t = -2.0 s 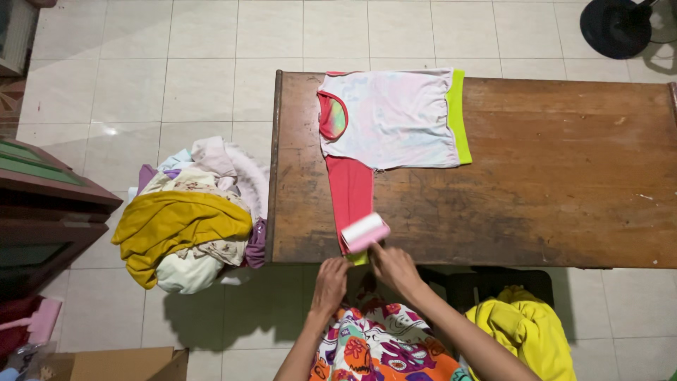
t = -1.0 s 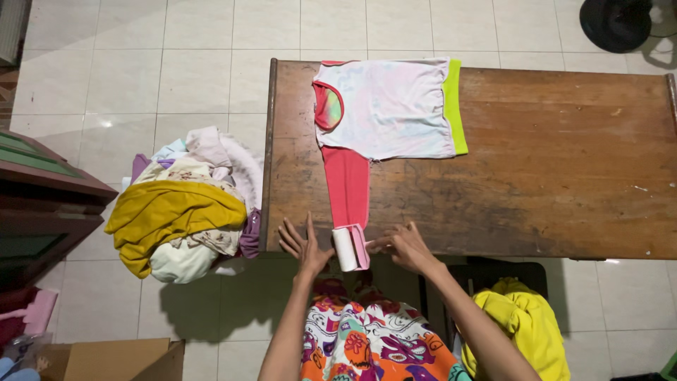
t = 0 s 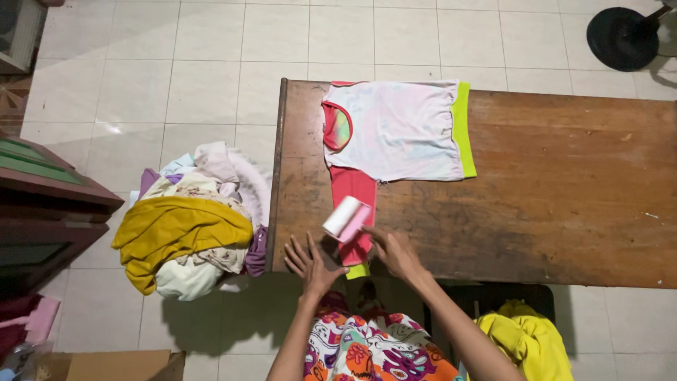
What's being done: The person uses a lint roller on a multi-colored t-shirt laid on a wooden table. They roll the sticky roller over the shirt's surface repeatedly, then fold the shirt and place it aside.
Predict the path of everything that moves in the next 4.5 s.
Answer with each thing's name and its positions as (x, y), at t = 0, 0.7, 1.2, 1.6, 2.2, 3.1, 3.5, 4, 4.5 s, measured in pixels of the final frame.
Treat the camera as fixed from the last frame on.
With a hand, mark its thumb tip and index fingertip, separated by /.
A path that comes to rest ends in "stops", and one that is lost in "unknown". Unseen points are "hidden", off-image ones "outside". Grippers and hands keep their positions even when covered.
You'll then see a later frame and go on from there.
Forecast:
pink lint roller with white roll: (349, 220) (343, 185) (331, 164) (349, 190) (356, 164) (392, 148) (408, 149) (426, 123) (478, 155)
left hand: (348, 270)/(304, 232) (351, 254)/(310, 215) (339, 232)/(304, 196) (335, 223)/(320, 184) (347, 216)/(334, 179) (374, 211)/(371, 181) (379, 209)/(372, 181) (381, 210)/(386, 180) (395, 209)/(402, 181)
right hand: (376, 242)/(364, 227) (362, 213)/(353, 196) (341, 190)/(340, 173) (358, 219)/(357, 202) (363, 193)/(364, 179) (396, 177)/(396, 163) (413, 176)/(412, 165) (430, 154)/(431, 142) (467, 190)/(477, 173)

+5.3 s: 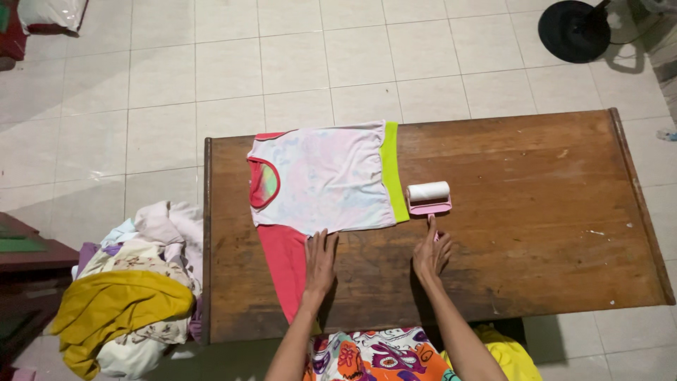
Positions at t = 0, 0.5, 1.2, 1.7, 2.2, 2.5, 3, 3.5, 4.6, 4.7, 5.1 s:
pastel shirt with red sleeves and lime hem: (322, 184) (329, 188) (329, 248) (314, 232) (316, 226) (310, 237) (316, 242) (322, 178) (336, 209) stops
left hand: (326, 260)/(334, 234) (296, 254)/(262, 238) (236, 281)/(253, 267) (270, 224)/(238, 214) (266, 251)/(258, 249) (225, 261)/(227, 254) (242, 227)/(250, 210) (244, 224)/(237, 204) (283, 288)/(272, 277) (282, 281)/(272, 268) (315, 260)/(305, 232)
right hand: (424, 242)/(435, 216) (391, 223)/(390, 215) (422, 221)/(415, 219) (385, 227)/(398, 213) (382, 241)/(386, 242) (424, 244)/(413, 235) (414, 205)/(405, 200) (428, 193)/(422, 190) (409, 240)/(420, 229) (414, 239)/(426, 228) (439, 222)/(449, 209)

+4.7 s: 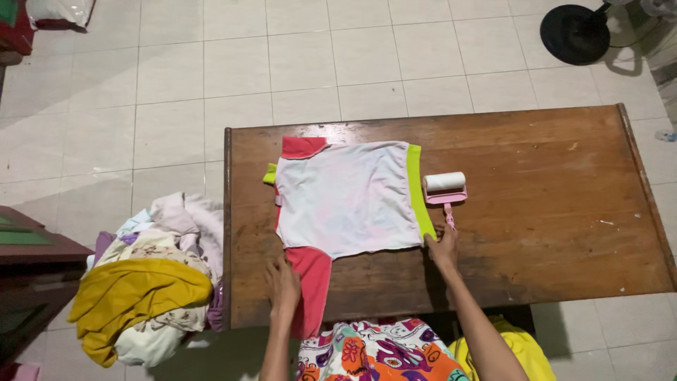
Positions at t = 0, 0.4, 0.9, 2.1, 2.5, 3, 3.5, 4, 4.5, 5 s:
pink lint roller with white roll: (445, 190) (450, 186) (351, 228) (349, 202) (407, 186) (355, 158) (347, 138) (407, 113) (394, 114) (371, 147)
left hand: (295, 271)/(285, 258) (327, 250)/(317, 223) (326, 251)/(311, 224) (317, 242)/(303, 217) (315, 228)/(302, 202) (319, 203)/(309, 179) (318, 200)/(309, 177) (319, 191)/(309, 170) (323, 182)/(315, 160) (338, 208)/(327, 184)
right hand: (425, 231)/(436, 220) (449, 214)/(458, 201) (362, 231)/(369, 232) (365, 210)/(376, 210) (423, 196)/(433, 193) (372, 185)/(379, 186) (362, 172)/(368, 171) (421, 157)/(431, 156) (414, 150)/(421, 152) (386, 181)/(392, 183)

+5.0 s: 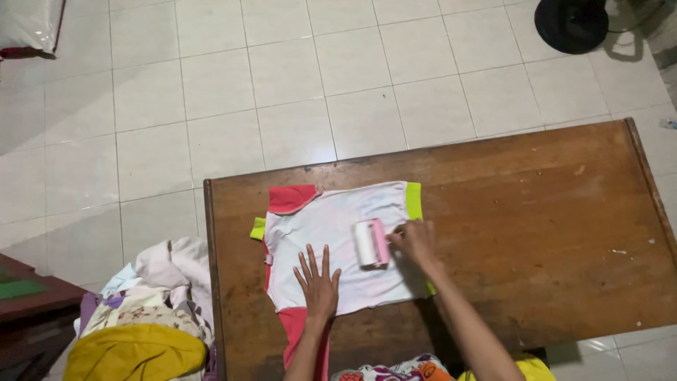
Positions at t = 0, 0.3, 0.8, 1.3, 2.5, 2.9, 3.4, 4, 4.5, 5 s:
pink lint roller with white roll: (372, 243) (457, 233) (430, 260) (423, 231) (436, 278) (475, 289) (350, 304) (301, 314) (349, 290) (372, 290)
left hand: (340, 271)/(325, 246) (345, 273)/(327, 249) (414, 295)/(377, 257) (411, 276)/(374, 246) (386, 271)/(376, 243) (365, 285)/(357, 257) (307, 312)/(294, 291) (287, 310)/(252, 296) (292, 308)/(241, 297) (289, 305)/(243, 294)
right hand: (389, 236)/(396, 237) (476, 237)/(483, 240) (442, 286)/(441, 270) (433, 251)/(430, 243) (469, 297)/(457, 282) (504, 305)/(491, 288) (373, 304)/(369, 295) (330, 311)/(323, 305) (367, 289)/(364, 284) (387, 289)/(385, 283)

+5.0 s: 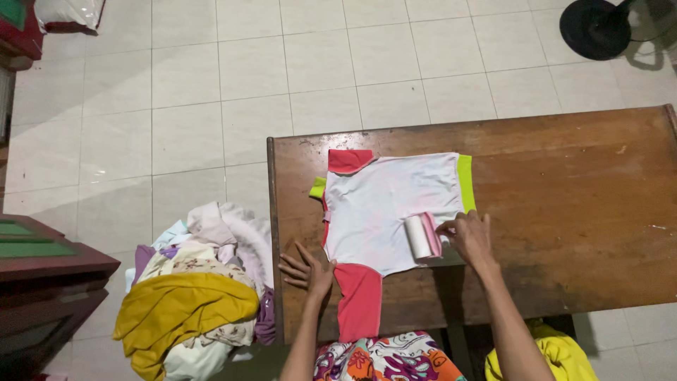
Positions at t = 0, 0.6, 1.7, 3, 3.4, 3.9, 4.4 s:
pink lint roller with white roll: (424, 236) (402, 209) (399, 168) (419, 237) (421, 219) stops
pastel shirt with red sleeves and lime hem: (397, 214) (397, 214) (397, 214) (405, 237) stops
left hand: (335, 257)/(293, 244) (327, 244)/(299, 225) (338, 229)/(328, 200) (324, 225)/(313, 212) (320, 203)/(320, 200) (321, 153)/(313, 144) (344, 209)/(335, 203)
right hand: (440, 234)/(437, 230) (416, 209)/(416, 207) (414, 178)/(414, 174) (421, 234)/(432, 219) (369, 193)/(369, 170) (376, 187)/(374, 183) (376, 195)/(378, 184)

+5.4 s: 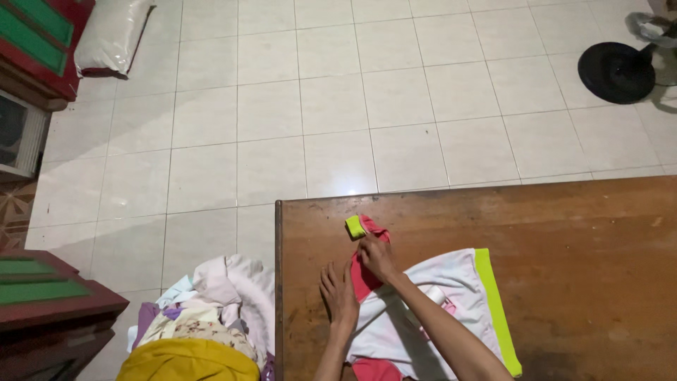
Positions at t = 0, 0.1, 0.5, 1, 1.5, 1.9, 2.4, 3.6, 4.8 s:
pink lint roller with white roll: (442, 303) (442, 303) (442, 303) (433, 328) (409, 317) (407, 330) (360, 277) (374, 243) (370, 196)
left hand: (349, 296)/(347, 262) (349, 295)/(348, 260) (348, 294)/(345, 262) (376, 324)/(373, 302) (363, 343)/(375, 319) (354, 346)/(372, 325) (356, 347)/(364, 332) (368, 314)/(368, 295) (371, 298)/(373, 275)
right hand: (366, 249)/(361, 245) (368, 240)/(361, 230) (382, 249)/(374, 233) (445, 333)/(454, 302) (415, 320)/(411, 297) (412, 327)/(410, 314) (371, 286)/(365, 265) (381, 263)/(376, 239) (375, 209)/(371, 195)

